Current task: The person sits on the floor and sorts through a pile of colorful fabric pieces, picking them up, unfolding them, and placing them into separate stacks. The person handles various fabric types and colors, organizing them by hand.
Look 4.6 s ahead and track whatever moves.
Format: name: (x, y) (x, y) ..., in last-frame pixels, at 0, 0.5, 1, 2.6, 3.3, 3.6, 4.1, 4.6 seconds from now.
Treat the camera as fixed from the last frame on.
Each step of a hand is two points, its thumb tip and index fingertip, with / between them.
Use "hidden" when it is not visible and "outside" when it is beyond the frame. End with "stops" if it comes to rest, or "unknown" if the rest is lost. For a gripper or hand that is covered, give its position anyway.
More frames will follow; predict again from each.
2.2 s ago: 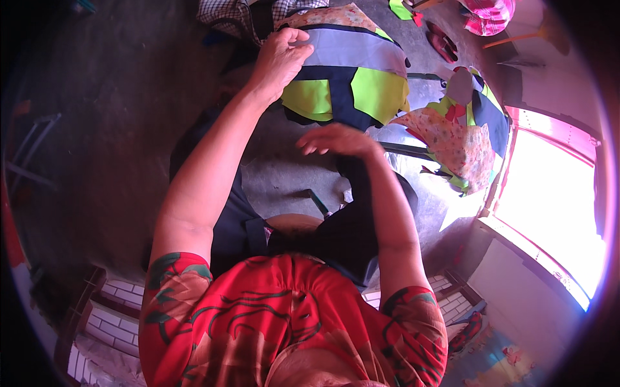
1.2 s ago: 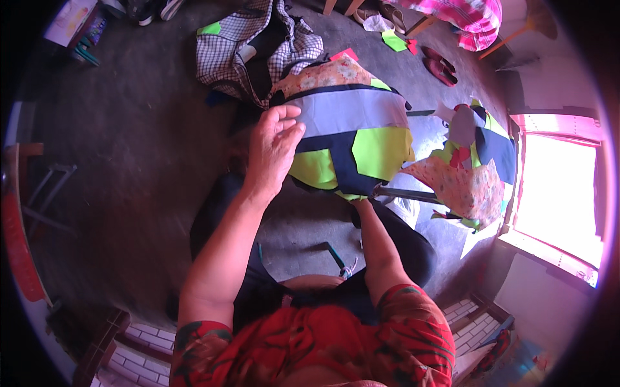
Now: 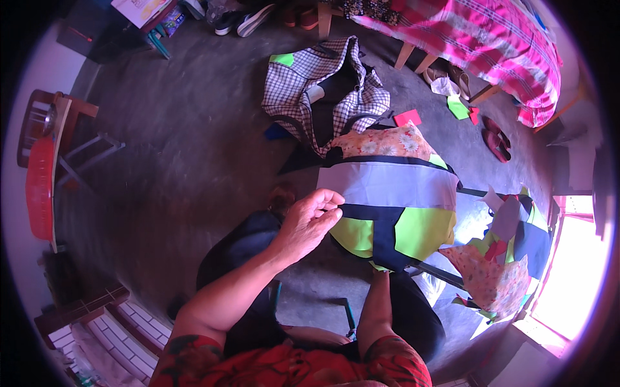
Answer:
small light gray fabric piece: hidden hidden (340, 319) (387, 290) (384, 284) (377, 274) (380, 262) (361, 264)
left hand: (339, 212)/(340, 202) (356, 206)/(355, 198) (388, 224)/(390, 228) (379, 212)/(388, 211) (376, 216)/(381, 210) (366, 200)/(373, 196) (360, 208)/(363, 202) (341, 226)/(353, 194)
right hand: (371, 241)/(381, 239) (333, 252)/(340, 244) (400, 275)/(394, 251) (370, 231)/(380, 213) (389, 229)/(391, 213) (403, 223)/(397, 210) (395, 224)/(403, 210) (380, 235)/(393, 214)

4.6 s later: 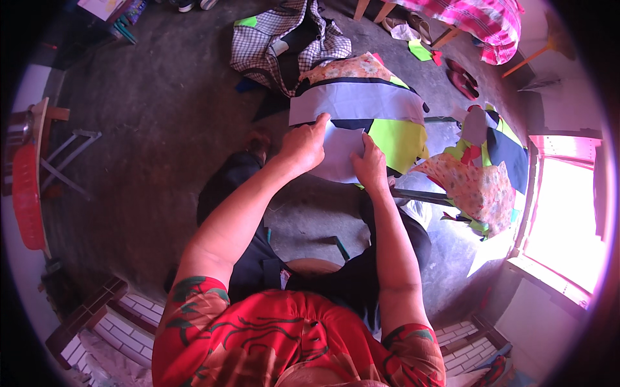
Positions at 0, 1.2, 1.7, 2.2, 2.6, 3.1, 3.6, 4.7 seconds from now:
small light gray fabric piece: (337, 153) (339, 141) (343, 148) stops
peach floral fabric piece: (475, 191) (475, 191) (475, 191) (475, 191) (474, 187) (476, 197) (381, 176) (363, 141)
left hand: (316, 146)/(323, 115) (320, 153)/(321, 135) (323, 151)/(323, 134) (328, 149)/(326, 133) (332, 151)/(329, 135) (337, 147)/(336, 132) (363, 178)/(372, 146) (325, 103)/(338, 97)
right hand: (355, 152)/(364, 133) (350, 150)/(374, 125) (341, 152)/(372, 125) (414, 174)/(440, 150) (464, 206)/(481, 189) (472, 210)/(481, 197) (400, 171)/(403, 161) (404, 162)/(408, 154)

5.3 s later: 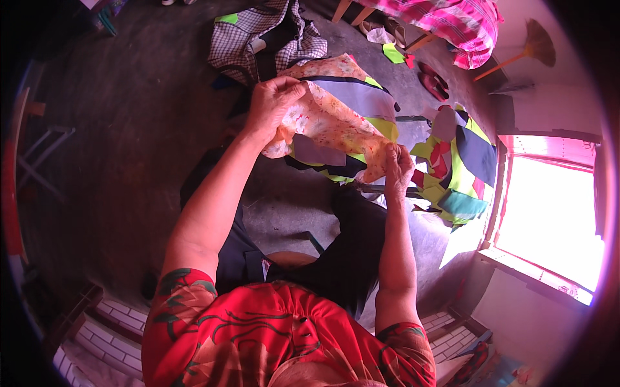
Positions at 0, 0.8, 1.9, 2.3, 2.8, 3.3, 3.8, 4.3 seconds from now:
peach floral fabric piece: (331, 123) (340, 116) (328, 89) stops
wide navy fabric strip: (477, 153) (477, 153) (477, 153) (477, 153) (477, 153) (477, 153) (482, 159) (442, 154)
left hand: (306, 85)/(304, 89) (287, 71)/(283, 73) (302, 139)/(302, 126) (301, 145)/(302, 130) (300, 147)/(303, 132) (304, 148)/(307, 133) (304, 148)/(306, 132) (333, 147)/(329, 141)
right hand: (389, 145)/(386, 149) (405, 131)/(406, 130) (365, 128)/(374, 106) (356, 149)/(363, 126) (359, 157)/(366, 141) (457, 152)/(471, 145) (472, 158)/(473, 156) (415, 142)/(412, 138)

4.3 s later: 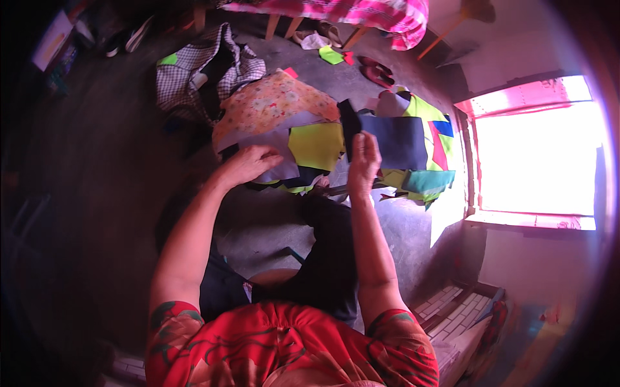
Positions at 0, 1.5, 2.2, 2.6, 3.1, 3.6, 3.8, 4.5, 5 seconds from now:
wide navy fabric strip: (387, 139) (278, 151) (302, 175) (295, 160) (288, 157) stops
left hand: (281, 162)/(278, 157) (229, 120)/(231, 125) (230, 181)/(231, 183) (238, 162)/(234, 159) (233, 152)/(226, 145) (234, 154)/(229, 145) (234, 156)/(229, 147) (239, 155)/(232, 145) (248, 154)/(242, 143)
right hand: (358, 135)/(356, 132) (335, 166)/(340, 161) (362, 161)/(362, 156) (348, 140)/(351, 135) (353, 132)/(355, 123) (293, 165)/(298, 141) (294, 168)/(298, 139) (299, 157)/(304, 135) (331, 151)/(338, 135)

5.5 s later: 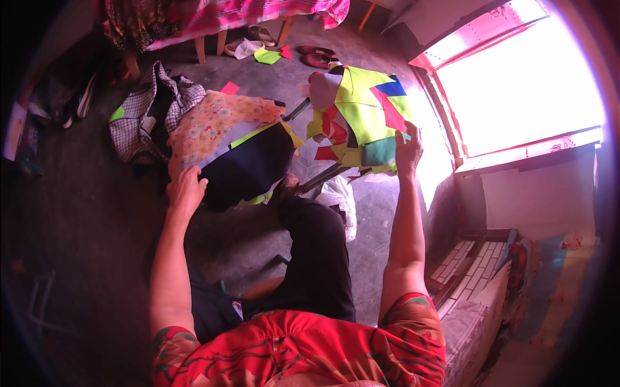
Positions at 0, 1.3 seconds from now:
red fabric scrap: (391, 112) (404, 104)
right hand: (398, 132)/(406, 122) (415, 107)/(414, 105)

